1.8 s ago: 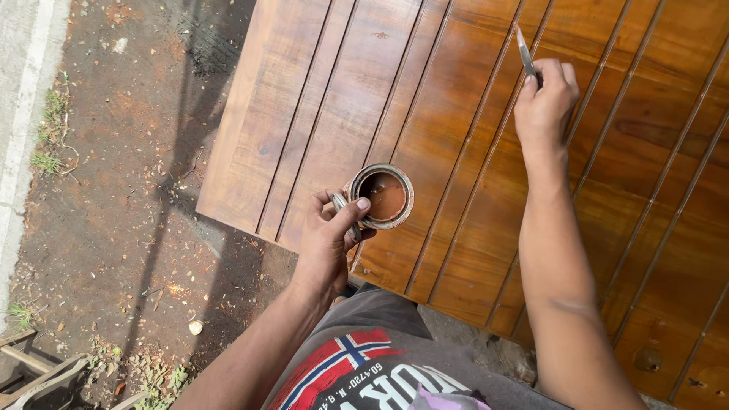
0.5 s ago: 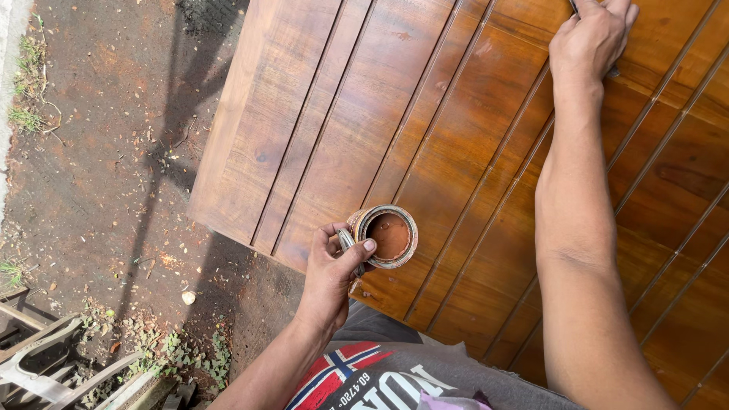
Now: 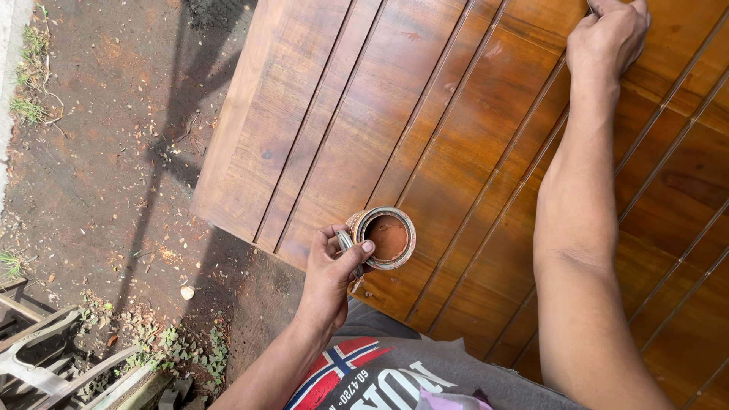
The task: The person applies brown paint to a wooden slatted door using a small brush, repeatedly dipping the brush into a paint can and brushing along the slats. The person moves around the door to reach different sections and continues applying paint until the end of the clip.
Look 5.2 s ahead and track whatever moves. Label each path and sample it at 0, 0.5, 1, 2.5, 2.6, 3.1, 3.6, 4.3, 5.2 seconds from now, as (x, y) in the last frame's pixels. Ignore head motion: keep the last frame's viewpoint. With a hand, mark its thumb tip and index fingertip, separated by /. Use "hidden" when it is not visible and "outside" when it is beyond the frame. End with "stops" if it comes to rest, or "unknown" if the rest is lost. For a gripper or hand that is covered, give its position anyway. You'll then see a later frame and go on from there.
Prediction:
small open tin of brown paint: (384, 238) (379, 241) (375, 248) outside outside outside outside outside outside
thin metal blade-like brush: (576, 10) (568, 7) hidden (386, 376) (388, 401) outside outside outside (568, 383)
left hand: (367, 245)/(347, 227) (363, 247)/(343, 230) (360, 255)/(340, 237) outside outside outside outside outside outside
right hand: (595, 24)/(587, 5) (575, 16)/(567, 12) (568, 8)/(569, 11) (400, 388)/(394, 378) outside/(397, 408) outside outside outside (583, 401)/(580, 389)

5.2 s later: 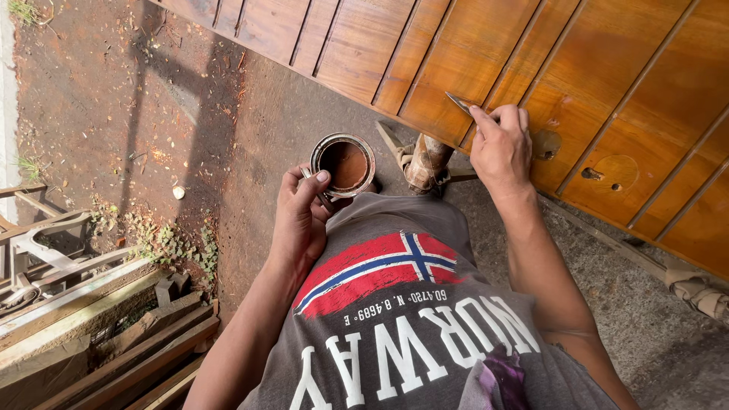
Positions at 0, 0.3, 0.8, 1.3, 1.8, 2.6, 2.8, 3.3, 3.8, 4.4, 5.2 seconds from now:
thin metal blade-like brush: (460, 105) (458, 109) (463, 106) (461, 108) (460, 105) (452, 99) (446, 102) (447, 103) (439, 95) (450, 92) (436, 88)
right hand: (478, 127)/(473, 109) (478, 130)/(471, 113) (482, 128)/(476, 112) (482, 127)/(477, 112) (482, 124)/(475, 109) (468, 118)/(461, 102) (466, 118)/(458, 103) (466, 118)/(459, 104) (458, 114)/(449, 99) (463, 114)/(459, 99) (454, 108)/(446, 92)

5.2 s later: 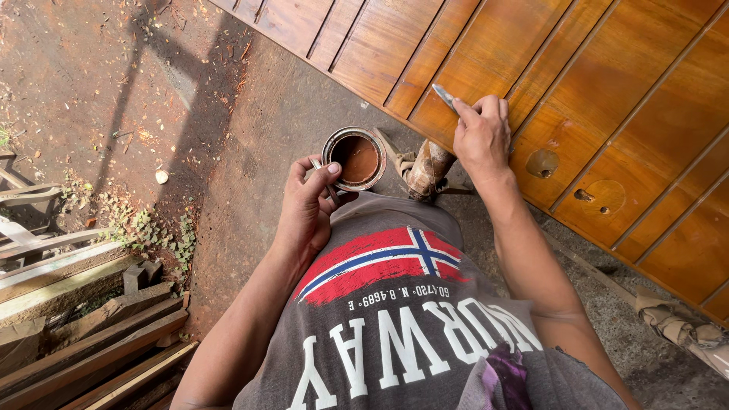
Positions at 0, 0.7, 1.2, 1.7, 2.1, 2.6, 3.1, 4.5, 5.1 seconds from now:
small open tin of brown paint: (353, 159) (348, 139) (354, 141) (331, 140) (327, 139) (322, 136) (352, 170) (553, 313) (631, 303)
thin metal blade-like brush: (447, 98) (471, 164) (464, 233) (415, 208) (394, 195) (383, 205) (404, 254) (578, 407) (653, 370)
left hand: (333, 166)/(326, 157) (325, 144)/(320, 137) (333, 133)/(331, 125) (313, 133)/(311, 123) (310, 131)/(309, 122) (304, 127)/(303, 119) (337, 164)/(332, 148) (549, 310)/(534, 283) (629, 300)/(602, 268)
right hand: (462, 120)/(456, 103) (482, 182)/(482, 167) (455, 260)/(465, 249) (413, 233)/(421, 220) (396, 217)/(402, 203) (385, 229)/(392, 219) (405, 275)/(412, 267) outside (645, 393)/(656, 380)

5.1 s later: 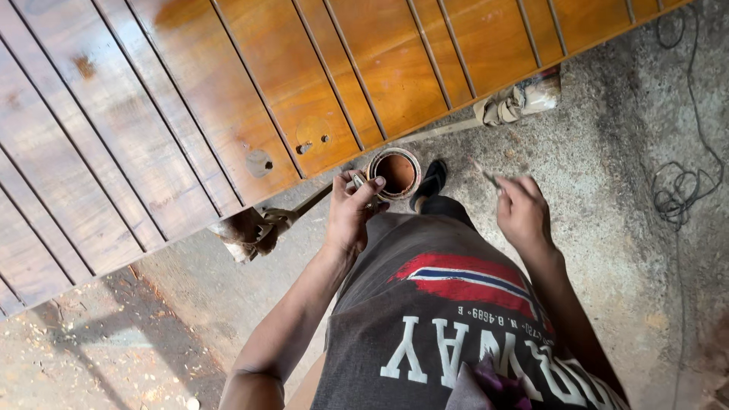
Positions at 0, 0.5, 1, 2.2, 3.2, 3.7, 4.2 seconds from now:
small open tin of brown paint: (394, 174) (375, 189) (372, 184) (363, 184) (392, 170) (467, 128) (358, 97)
thin metal blade-like brush: (487, 175) (422, 97) (418, 94) (412, 105) (458, 137) (544, 113) outside
left hand: (379, 182)/(362, 174) (361, 198)/(346, 193) (358, 191)/(343, 187) (351, 186)/(336, 183) (378, 177)/(361, 174) (453, 141)/(427, 142) (342, 105)/(328, 112)
right hand: (502, 195)/(496, 180) (445, 112)/(435, 97) (442, 111)/(429, 92) (433, 119)/(422, 105) (480, 153)/(472, 140) (558, 122)/(551, 113) outside

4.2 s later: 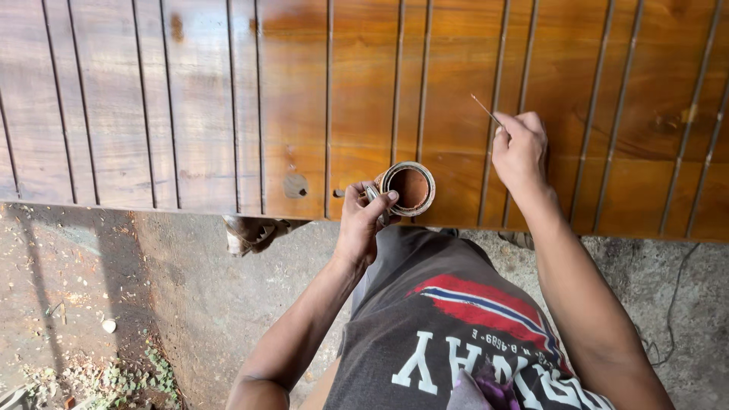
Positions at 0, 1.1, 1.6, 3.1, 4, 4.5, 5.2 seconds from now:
small open tin of brown paint: (407, 189) (380, 164) (384, 164) (575, 297) (640, 258) outside outside
thin metal blade-like brush: (486, 110) (468, 72) (474, 139) (649, 349) outside outside outside
left hand: (390, 193)/(374, 184) (362, 166)/(351, 158) (367, 165)/(354, 156) (566, 304)/(542, 278) (637, 261)/(606, 249) outside outside/(727, 303)
right hand: (502, 129)/(497, 114) (481, 92)/(474, 74) (490, 160)/(487, 146) (653, 363)/(659, 353) outside outside outside

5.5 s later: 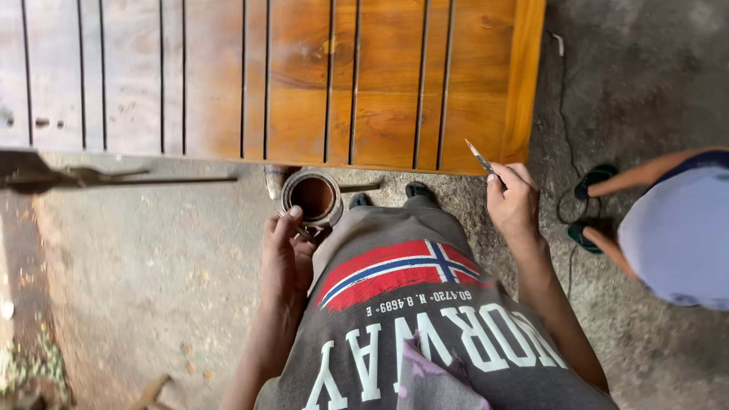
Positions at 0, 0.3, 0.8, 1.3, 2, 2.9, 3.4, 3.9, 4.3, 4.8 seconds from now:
small open tin of brown paint: (311, 199) (304, 210) (353, 237) (366, 226) (366, 219) (366, 220) (367, 218) (368, 218) (363, 226) (355, 231)
thin metal blade-like brush: (480, 158) (458, 132) (443, 112) (442, 112) (438, 117) (437, 121) (442, 107) (423, 120) (380, 107) (374, 120)
left hand: (292, 213)/(291, 210) (290, 232)/(291, 216) (344, 257)/(339, 252) (358, 243)/(348, 240) (359, 237)/(347, 235) (357, 239)/(345, 234) (361, 239)/(349, 236) (361, 238)/(348, 235) (355, 245)/(343, 243) (346, 250)/(335, 249)
right hand: (493, 178)/(493, 165) (483, 146)/(474, 134) (471, 119)/(457, 110) (469, 121)/(457, 110) (464, 124)/(454, 117) (464, 129)/(454, 120) (466, 118)/(456, 107) (446, 124)/(437, 118) (403, 111)/(388, 103) (398, 119)/(385, 117)

